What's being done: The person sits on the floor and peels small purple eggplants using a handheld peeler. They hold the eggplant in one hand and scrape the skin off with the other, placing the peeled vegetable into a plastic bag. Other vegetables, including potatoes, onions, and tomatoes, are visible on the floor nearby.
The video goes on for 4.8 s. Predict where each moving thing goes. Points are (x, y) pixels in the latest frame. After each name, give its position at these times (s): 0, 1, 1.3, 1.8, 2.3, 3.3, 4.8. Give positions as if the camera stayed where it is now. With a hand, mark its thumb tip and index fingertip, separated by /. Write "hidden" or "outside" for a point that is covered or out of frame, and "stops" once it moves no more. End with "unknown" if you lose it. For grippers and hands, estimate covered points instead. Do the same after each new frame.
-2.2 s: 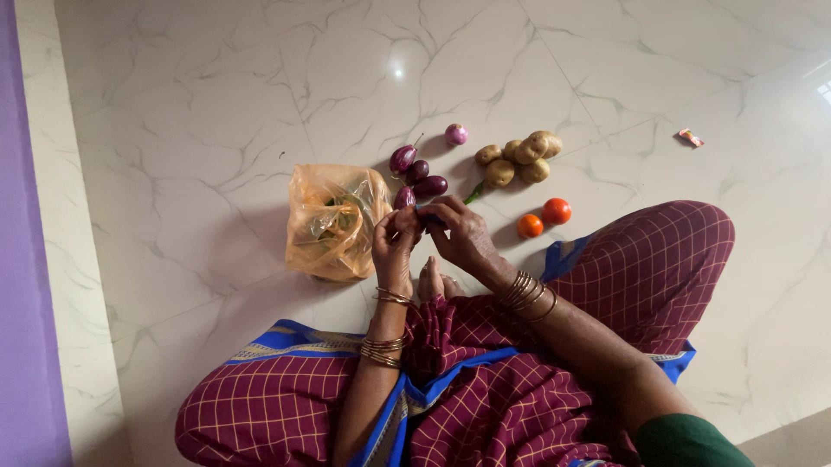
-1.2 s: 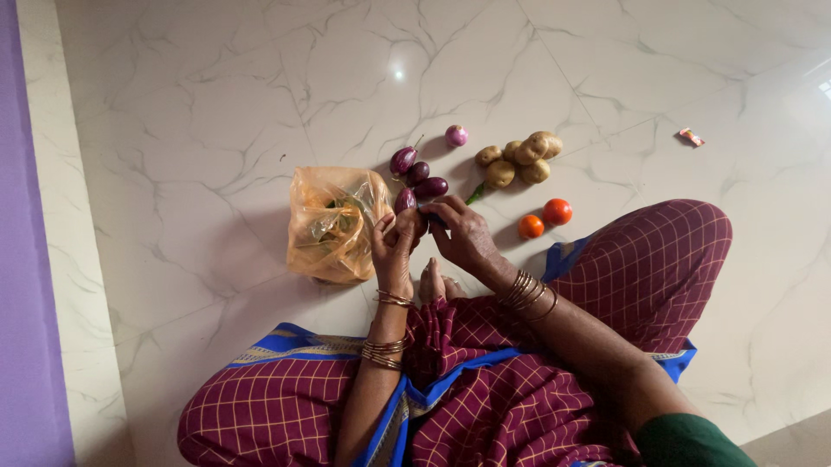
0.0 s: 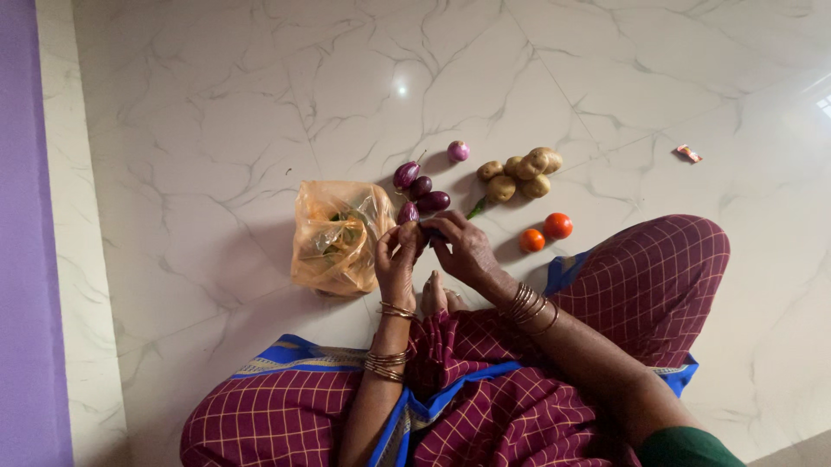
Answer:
left hand: (409, 234)/(400, 226) (388, 231)/(412, 230) (380, 230)/(396, 225) (401, 223)/(417, 220) (400, 223)/(409, 221) (403, 223)/(413, 220) (412, 227)/(422, 225)

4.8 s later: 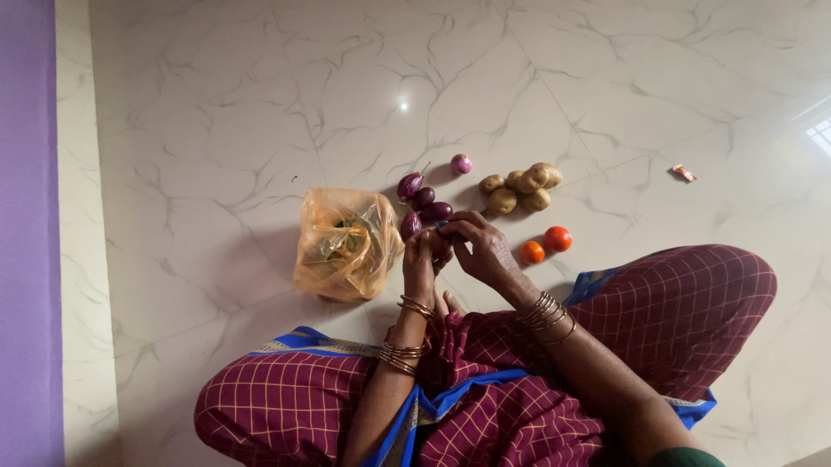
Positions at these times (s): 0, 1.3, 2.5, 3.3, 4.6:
reddish-brown onion: (434, 243) (429, 238) (417, 238) (420, 235) (428, 239)
small blue-handled peeler: (449, 231) (454, 234) (445, 250) (453, 243) (449, 234)
left hand: (426, 233)/(435, 231) (418, 236)/(422, 231) (415, 234)/(411, 229) (414, 234)/(413, 220) (425, 235)/(426, 229)
right hand: (453, 239)/(446, 229) (449, 236)/(445, 226) (436, 256)/(434, 246) (444, 246)/(443, 237) (445, 243)/(444, 231)

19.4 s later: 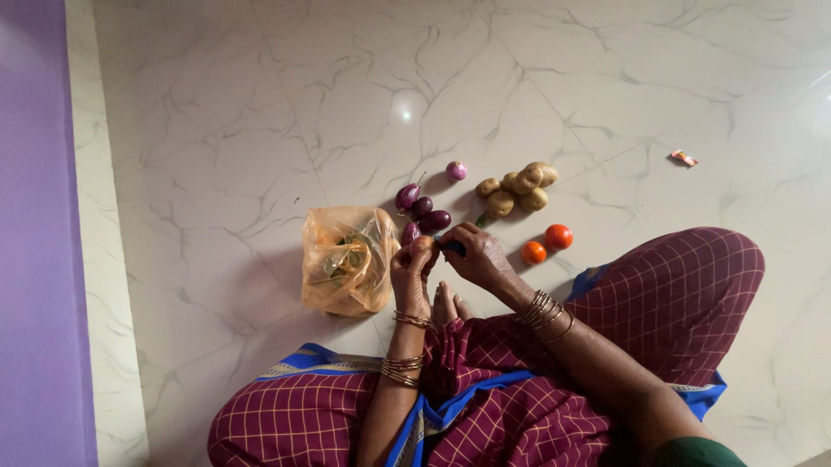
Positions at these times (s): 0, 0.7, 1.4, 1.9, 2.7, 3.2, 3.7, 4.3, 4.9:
left hand: (424, 249)/(419, 240) (425, 248)/(419, 240) (426, 249)/(420, 240) (421, 244)/(417, 242) (419, 243)/(423, 240) (413, 245)/(425, 242) (419, 242)/(431, 252) (422, 239)/(445, 240) (419, 239)/(442, 238)

